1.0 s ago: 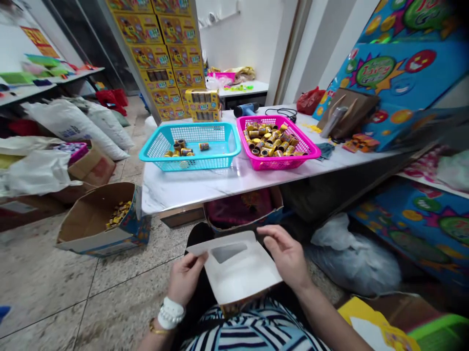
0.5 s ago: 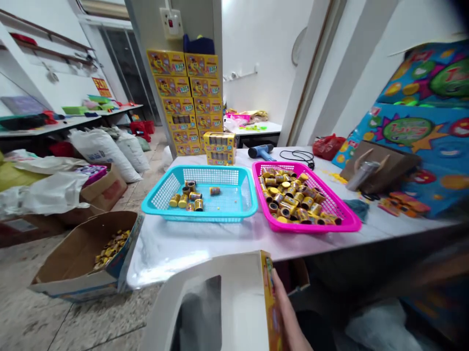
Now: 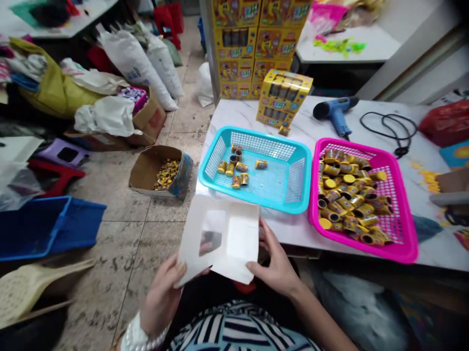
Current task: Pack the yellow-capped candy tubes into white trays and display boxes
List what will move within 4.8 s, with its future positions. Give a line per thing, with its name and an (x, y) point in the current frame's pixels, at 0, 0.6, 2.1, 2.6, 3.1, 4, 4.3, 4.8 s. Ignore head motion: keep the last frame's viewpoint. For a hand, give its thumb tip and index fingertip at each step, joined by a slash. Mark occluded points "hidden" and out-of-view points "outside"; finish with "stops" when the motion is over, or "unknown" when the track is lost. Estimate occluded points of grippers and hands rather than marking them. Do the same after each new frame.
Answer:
yellow display box with white interior: (224, 241) (181, 237) (197, 179) (183, 185) (186, 174) (186, 190) (190, 193) (188, 186)
yellow-capped candy tube: hidden hidden (245, 170) (204, 176) (198, 171) (195, 183) (194, 188) (192, 182)
yellow-capped candy tube: (261, 165) (261, 165) (261, 165) (261, 165) (254, 168) (198, 179) (205, 196) (203, 190)
left hand: (185, 262)/(202, 246) (150, 223)/(155, 217) (165, 167)/(195, 172) (161, 184)/(177, 173) (165, 197)/(173, 180) (160, 207)/(179, 190) (164, 192)/(171, 176) (174, 197)/(173, 202)
right hand: (251, 263)/(262, 220) (213, 240)/(219, 214) (242, 168)/(246, 167) (205, 182)/(206, 170) (254, 168)/(251, 164) (195, 179)/(192, 168) (215, 187)/(204, 175) (216, 176)/(206, 176)

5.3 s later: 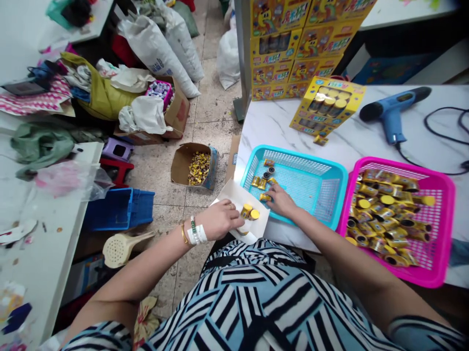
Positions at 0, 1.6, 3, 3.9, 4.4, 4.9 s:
yellow display box with white interior: (244, 212) (251, 200) (254, 195) (249, 204) stops
yellow-capped candy tube: (246, 210) hidden (261, 199) (255, 201) stops
yellow-capped candy tube: (254, 214) hidden (270, 204) (264, 206) stops
yellow-capped candy tube: hidden hidden hidden (283, 185) (244, 199) (245, 199)
left hand: (239, 227)/(241, 227) (255, 233)/(250, 233) (259, 223)/(254, 222) (249, 226)/(244, 229) (254, 229)/(247, 230) (257, 229)/(249, 229)

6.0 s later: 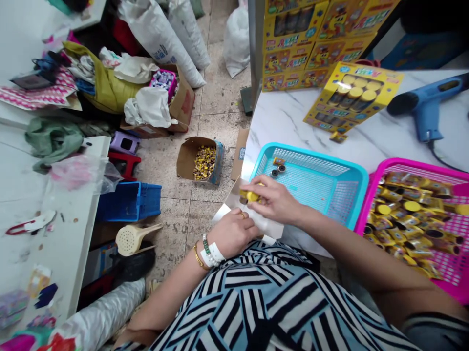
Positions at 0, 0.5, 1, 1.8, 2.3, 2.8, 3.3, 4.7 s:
yellow-capped candy tube: (243, 195) (238, 193) (233, 188) (240, 190) (239, 190) (239, 194) (235, 194) (239, 193)
yellow-capped candy tube: (253, 196) (246, 198) (243, 192) (247, 195) (246, 195) (247, 199) (244, 197) (248, 198)
yellow-capped candy tube: hidden (264, 182) (284, 184) (266, 222) (266, 221) (266, 221) (265, 222) (269, 224)
yellow-capped candy tube: (275, 173) hidden hidden (281, 179) (279, 186) (253, 207) (256, 216) (260, 218)
yellow-capped candy tube: (281, 169) (281, 169) (281, 169) (281, 169) (281, 169) (281, 169) (283, 178) (250, 216)
right hand: (254, 199)/(244, 188) (261, 179)/(260, 177) (280, 192)/(277, 184) (280, 186)/(276, 182) (274, 196)/(275, 176) (256, 222)/(256, 220) (273, 181)/(271, 181) (269, 169)/(269, 164)

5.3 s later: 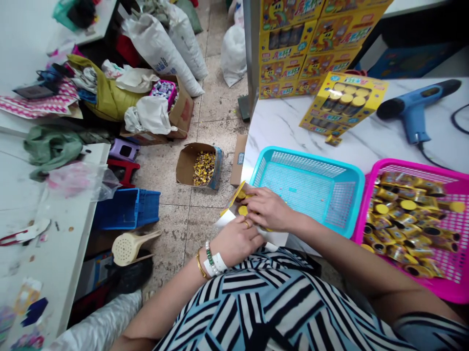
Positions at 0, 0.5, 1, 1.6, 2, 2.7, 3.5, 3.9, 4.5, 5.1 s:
yellow display box with white interior: (253, 214) (214, 210) (220, 224) (274, 214) (291, 228) (287, 236) (275, 232) (278, 221) (275, 217) (279, 226)
turquoise plastic basket: (308, 190) (301, 193) (306, 185) outside outside outside (377, 315) outside outside outside
yellow-capped candy tube: (245, 204) (228, 199) (236, 215) (290, 218) hidden hidden hidden hidden hidden hidden
yellow-capped candy tube: (253, 207) (238, 201) (246, 218) (296, 226) hidden hidden hidden hidden hidden hidden
yellow-capped candy tube: (235, 204) (219, 202) (227, 217) (282, 212) hidden hidden hidden hidden hidden hidden
yellow-capped candy tube: (219, 196) (200, 197) (208, 212) (272, 198) hidden hidden hidden hidden hidden hidden
yellow-capped candy tube: (228, 198) (210, 197) (218, 212) (278, 204) hidden hidden hidden hidden hidden hidden
yellow-capped candy tube: (252, 217) (237, 211) (246, 228) (289, 232) hidden hidden hidden hidden hidden hidden
yellow-capped candy tube: (243, 213) (227, 209) (235, 225) (283, 223) hidden hidden hidden hidden hidden hidden
yellow-capped candy tube: (234, 214) (219, 213) (229, 232) (281, 225) hidden hidden hidden hidden hidden hidden
yellow-capped candy tube: (243, 211) (209, 208) (218, 226) (275, 215) hidden hidden hidden hidden hidden hidden
left hand: (262, 242)/(260, 241) (226, 230)/(225, 232) (230, 245)/(231, 245) (270, 235)/(270, 234) (287, 243)/(283, 238) (282, 253)/(277, 245) (277, 252)/(274, 250) (281, 239)/(277, 238) (272, 233)/(269, 235) (282, 242)/(281, 248)
right hand: (248, 211)/(249, 212) (306, 232)/(295, 218) (320, 230)/(308, 220) outside outside outside (392, 350)/(371, 335) outside outside outside

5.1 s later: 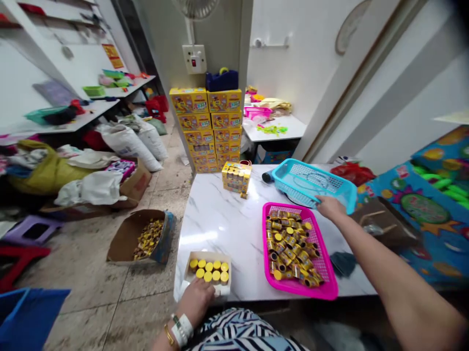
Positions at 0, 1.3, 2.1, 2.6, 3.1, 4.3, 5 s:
yellow display box with white interior: (208, 274) (231, 276) (225, 265) (223, 256) (227, 258) (219, 261) (210, 261)
pink basket of candy tubes: (297, 250) (258, 244) (258, 240) stops
yellow-capped candy tube: hidden hidden hidden hidden (269, 242) (236, 235) hidden
left hand: (211, 292)/(210, 300) (237, 303)/(231, 311) (216, 272)/(200, 245) unknown
right hand: (319, 205)/(316, 200) (280, 259)/(284, 247) (250, 266)/(244, 254) (240, 269)/(234, 255) (266, 251)/(265, 247) (236, 243)/(234, 237) (254, 263)/(254, 262)

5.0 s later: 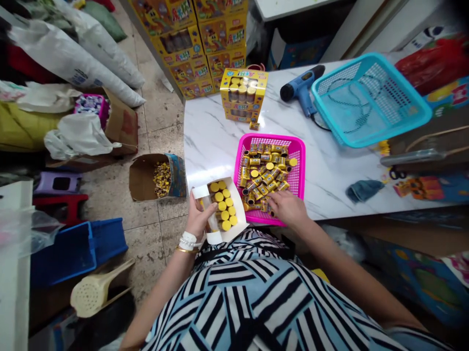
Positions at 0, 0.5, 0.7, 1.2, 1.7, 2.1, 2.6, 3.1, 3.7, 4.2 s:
yellow display box with white interior: (220, 209) (225, 213) (222, 212) (225, 209) (228, 214) (232, 214) (233, 216) (261, 191) (245, 188) (257, 199)
yellow-capped candy tube: (269, 203) (274, 210) (276, 213) (232, 224) (228, 235) (231, 235) (231, 236) hidden hidden hidden
yellow-capped candy tube: hidden hidden hidden hidden (259, 203) (255, 206) (229, 226) hidden hidden hidden
left hand: (219, 203)/(198, 185) (219, 208)/(197, 189) (217, 207)/(201, 189) (223, 207)/(203, 189) (223, 209)/(201, 193) (226, 210)/(203, 192) (223, 213)/(204, 194) (244, 204)/(241, 195) (226, 193)/(206, 169) (248, 204)/(236, 186)
right hand: (268, 202)/(267, 200) (272, 209)/(268, 204) (273, 215)/(271, 211) (231, 230)/(225, 223) (265, 207)/(260, 203) (258, 211)/(247, 192) (251, 213)/(247, 210) (247, 203)/(247, 204) (239, 200)/(237, 200) (275, 196)/(272, 181)

